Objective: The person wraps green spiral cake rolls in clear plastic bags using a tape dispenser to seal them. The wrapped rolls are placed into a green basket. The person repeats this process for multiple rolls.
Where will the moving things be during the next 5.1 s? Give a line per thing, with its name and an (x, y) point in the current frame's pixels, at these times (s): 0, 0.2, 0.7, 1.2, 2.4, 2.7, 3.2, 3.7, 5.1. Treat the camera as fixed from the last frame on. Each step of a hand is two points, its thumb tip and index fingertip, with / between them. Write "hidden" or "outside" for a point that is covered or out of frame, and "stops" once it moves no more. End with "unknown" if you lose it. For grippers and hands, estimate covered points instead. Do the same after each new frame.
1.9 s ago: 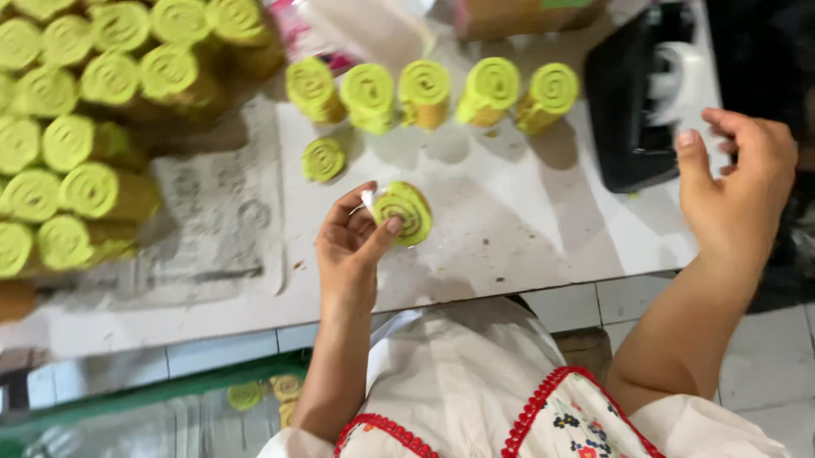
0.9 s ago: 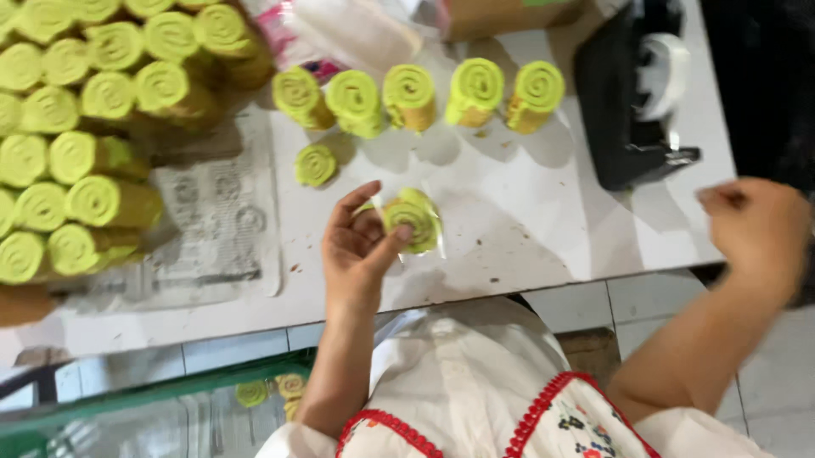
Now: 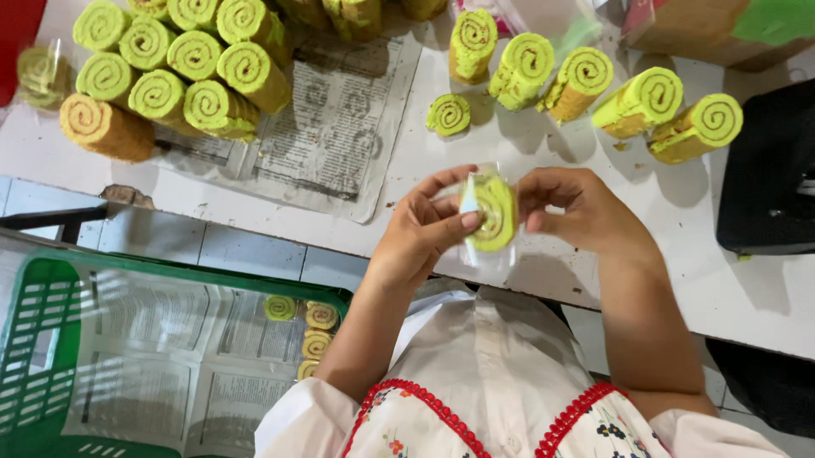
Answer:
green spiral cake slice in clear plastic: (488, 212) (483, 192) stops
green spiral cake slice: (448, 114) (448, 114) (448, 114) (448, 114) (448, 114) (445, 120) (439, 121) (398, 197) (418, 194)
clear plastic wrapper: hidden hidden hidden outside (366, 206) (315, 217) (342, 207) (370, 230) (463, 188)
left hand: (481, 220)/(473, 170) (480, 203)/(451, 149) (385, 159)/(364, 136) (408, 163)/(405, 144) (356, 204)/(369, 172) (303, 214)/(307, 180) (335, 204)/(342, 168) (328, 201)/(376, 177) (420, 191)/(410, 164)
right hand: (519, 229)/(507, 204) (495, 196)/(497, 190) (544, 164)/(545, 154) (568, 44)/(529, 4) (453, 145)/(435, 122) (466, 137)/(439, 111) (457, 149)/(420, 102) (424, 209)/(359, 177) (473, 200)/(475, 206)

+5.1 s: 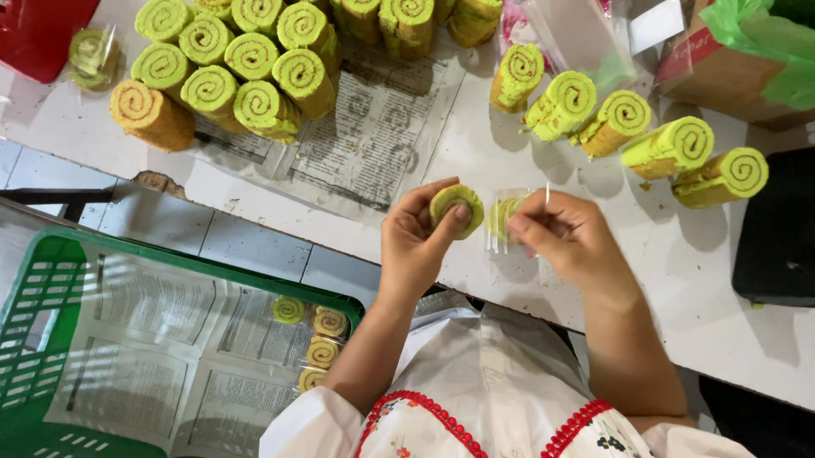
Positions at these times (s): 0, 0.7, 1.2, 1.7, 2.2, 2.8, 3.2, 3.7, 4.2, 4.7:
green spiral cake slice: (456, 211) (484, 211) (498, 238) (493, 216) (495, 227) (499, 227) (504, 231) (499, 230) stops
clear plastic wrapper: (503, 210) (488, 207) (500, 239) (500, 218) (506, 227) (510, 227) (510, 232) stops
left hand: (460, 208)/(450, 181) (492, 231)/(467, 175) (492, 253)/(470, 184) (492, 230)/(488, 216) (495, 233)/(489, 222) (498, 231)/(492, 216) (506, 239)/(499, 219) stops
right hand: (513, 222)/(514, 228) (478, 278)/(490, 236) (507, 247)/(497, 221) (497, 237)/(522, 220) (519, 224)/(533, 206) (547, 211)/(535, 207) (522, 226)/(524, 208) (519, 223)/(520, 207) (529, 219)/(524, 221) (545, 206)/(536, 212)

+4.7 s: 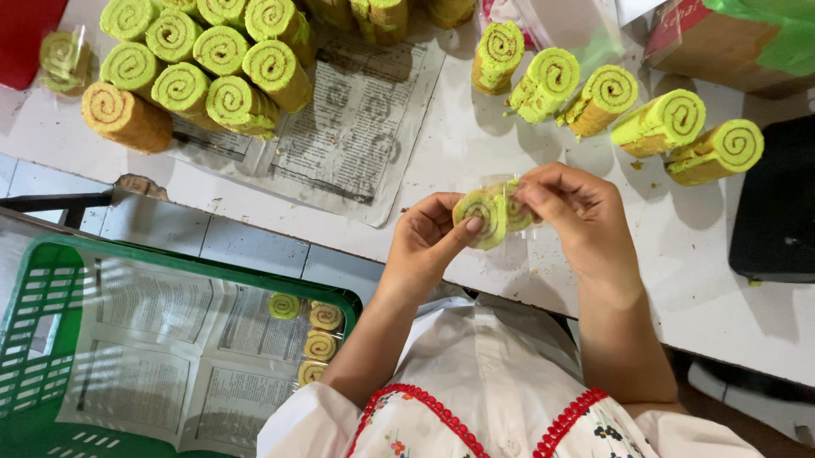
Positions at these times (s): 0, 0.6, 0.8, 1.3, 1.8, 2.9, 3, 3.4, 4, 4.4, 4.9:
green spiral cake slice: (480, 219) (482, 222) (480, 223) (475, 220) (540, 223) (549, 220) (551, 222) (535, 222) (519, 220) (518, 234) (507, 223)
clear plastic wrapper: (493, 219) (486, 224) (485, 223) (483, 223) (538, 210) (543, 205) (547, 208) (533, 214) (520, 218) (518, 231) (514, 231)
left hand: (485, 223)/(479, 205) (477, 220)/(486, 204) (474, 222)/(486, 203) (471, 223)/(469, 205) (537, 227)/(529, 200) (549, 224)/(547, 202) (549, 224)/(548, 204) (530, 225)/(524, 203) (521, 228)/(508, 189) (518, 241)/(510, 196) (509, 231)/(498, 184)
right hand: (528, 187)/(520, 195) (513, 194)/(507, 183) (508, 211)/(494, 204) (616, 201)/(639, 154) outside (799, 283)/(795, 290) (802, 282)/(803, 290) (813, 317)/(810, 307) (577, 248)/(604, 132) (568, 250)/(576, 139) (601, 253)/(606, 152)

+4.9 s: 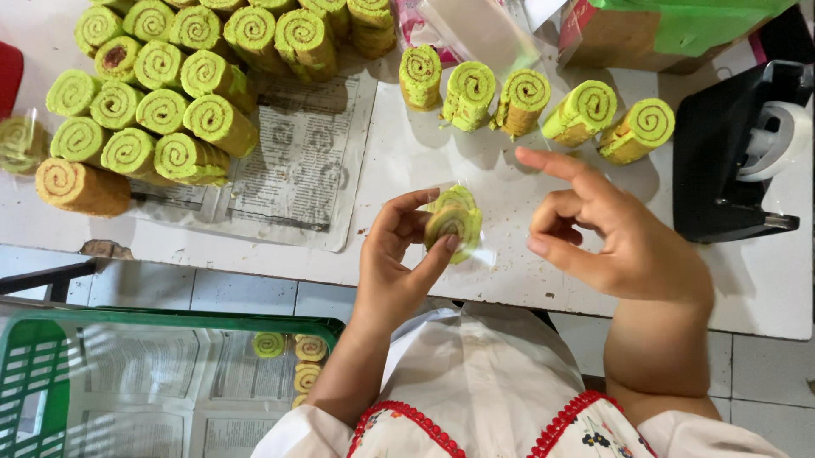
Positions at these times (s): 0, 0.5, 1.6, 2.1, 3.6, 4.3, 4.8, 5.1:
green spiral cake slice in clear plastic: (458, 206) (458, 206) (458, 206) (458, 206) (444, 207) (436, 197) (444, 227) (428, 230)
green spiral cake slice: (451, 232) (460, 247) (463, 266) (462, 276) (453, 204) (442, 202) (447, 241) (431, 242)
clear plastic wrapper: (458, 238) (460, 247) (464, 267) (466, 279) (453, 204) (442, 202) (447, 241) (431, 242)
left hand: (453, 239)/(436, 197) (461, 253)/(443, 207) (459, 267)/(461, 234) (468, 289)/(470, 213) (456, 222)/(422, 214) (452, 220)/(402, 170) (453, 256)/(427, 184) (440, 260)/(408, 193)
right hand: (535, 246)/(520, 153) (505, 247)/(487, 184) (482, 266)/(464, 245) (468, 285)/(462, 238) (468, 204)/(470, 213) (458, 215)/(460, 171) (457, 258)/(455, 181) (447, 260)/(451, 188)

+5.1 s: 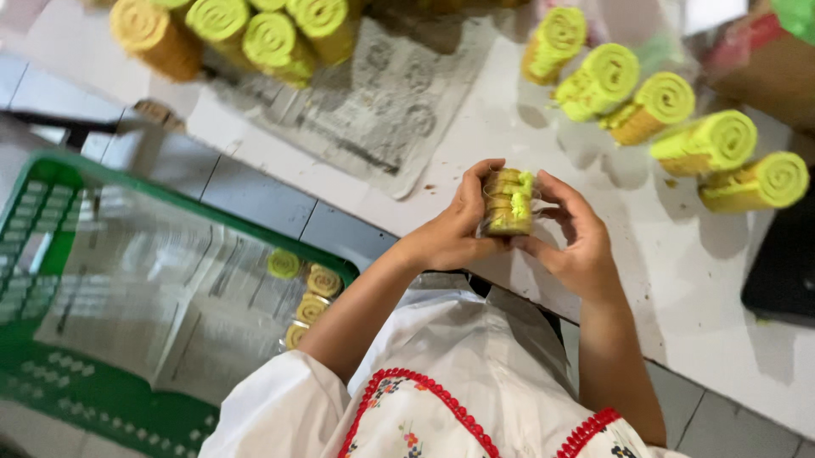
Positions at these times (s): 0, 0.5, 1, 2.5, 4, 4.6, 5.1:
green spiral cake slice in clear plastic: (508, 210) (219, 331) (310, 277) (295, 286) hidden hidden hidden
green spiral cake slice: (508, 224) (218, 344) (306, 279) (285, 297) stops
clear plastic wrapper: (508, 224) (218, 344) (306, 279) (285, 297) stops
green spiral cake slice: (613, 67) (613, 67) (613, 67) (613, 67) (613, 67) (624, 75) (629, 79)
clear plastic wrapper: hidden hidden hidden hidden outside (500, 176) (462, 185)
left hand: (507, 244)/(498, 165) (251, 339)/(214, 323) (311, 281)/(281, 295) (262, 306)/(247, 275) (505, 127)/(525, 118) (465, 189)/(486, 163) (449, 190)/(470, 159)
right hand: (512, 246)/(545, 175) (370, 281)/(352, 248) (384, 264)/(372, 247) (502, 251)/(472, 216) (650, 61)/(694, 55) (618, 138)/(641, 70) (615, 121)/(643, 48)

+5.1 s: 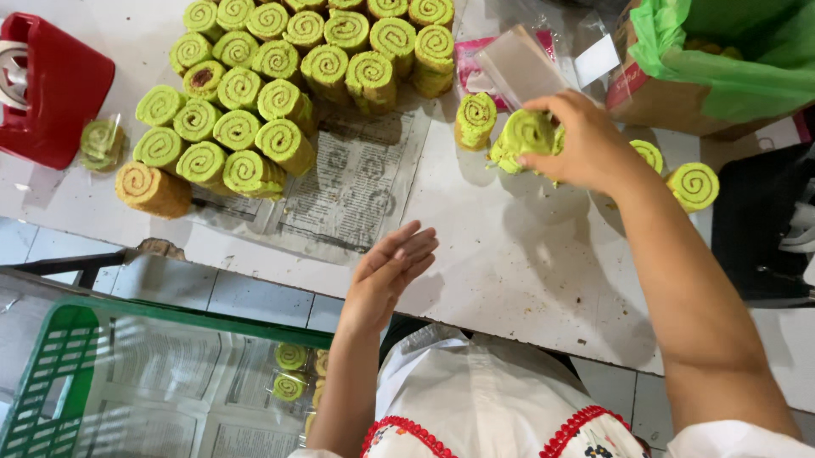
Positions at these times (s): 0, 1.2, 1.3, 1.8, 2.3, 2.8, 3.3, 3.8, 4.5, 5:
green spiral cake slice: (528, 132) (467, 250) (468, 251) (466, 249) (475, 248) (488, 273) (490, 239) (495, 251) (511, 256) (550, 251)
clear plastic wrapper: (414, 248) (458, 247) (459, 248) (485, 245) (477, 244) (488, 269) (491, 232) (503, 248) (515, 252) (561, 252)
left hand: (403, 255)/(416, 225) (465, 255)/(460, 227) (463, 257)/(456, 229) (467, 256)/(436, 217) (488, 264)/(456, 218) (485, 284)/(464, 216) (496, 257)/(480, 241) (502, 255)/(490, 243) (520, 263)/(507, 249) (555, 254)/(547, 243)
right hand: (525, 168)/(528, 109) (478, 276)/(467, 207) (487, 289)/(484, 199) (505, 260)/(509, 278) (474, 306)/(494, 280) (492, 277)/(469, 229) (504, 253)/(514, 235) (520, 254)/(517, 239) (535, 259)/(535, 247) (796, 285)/outside

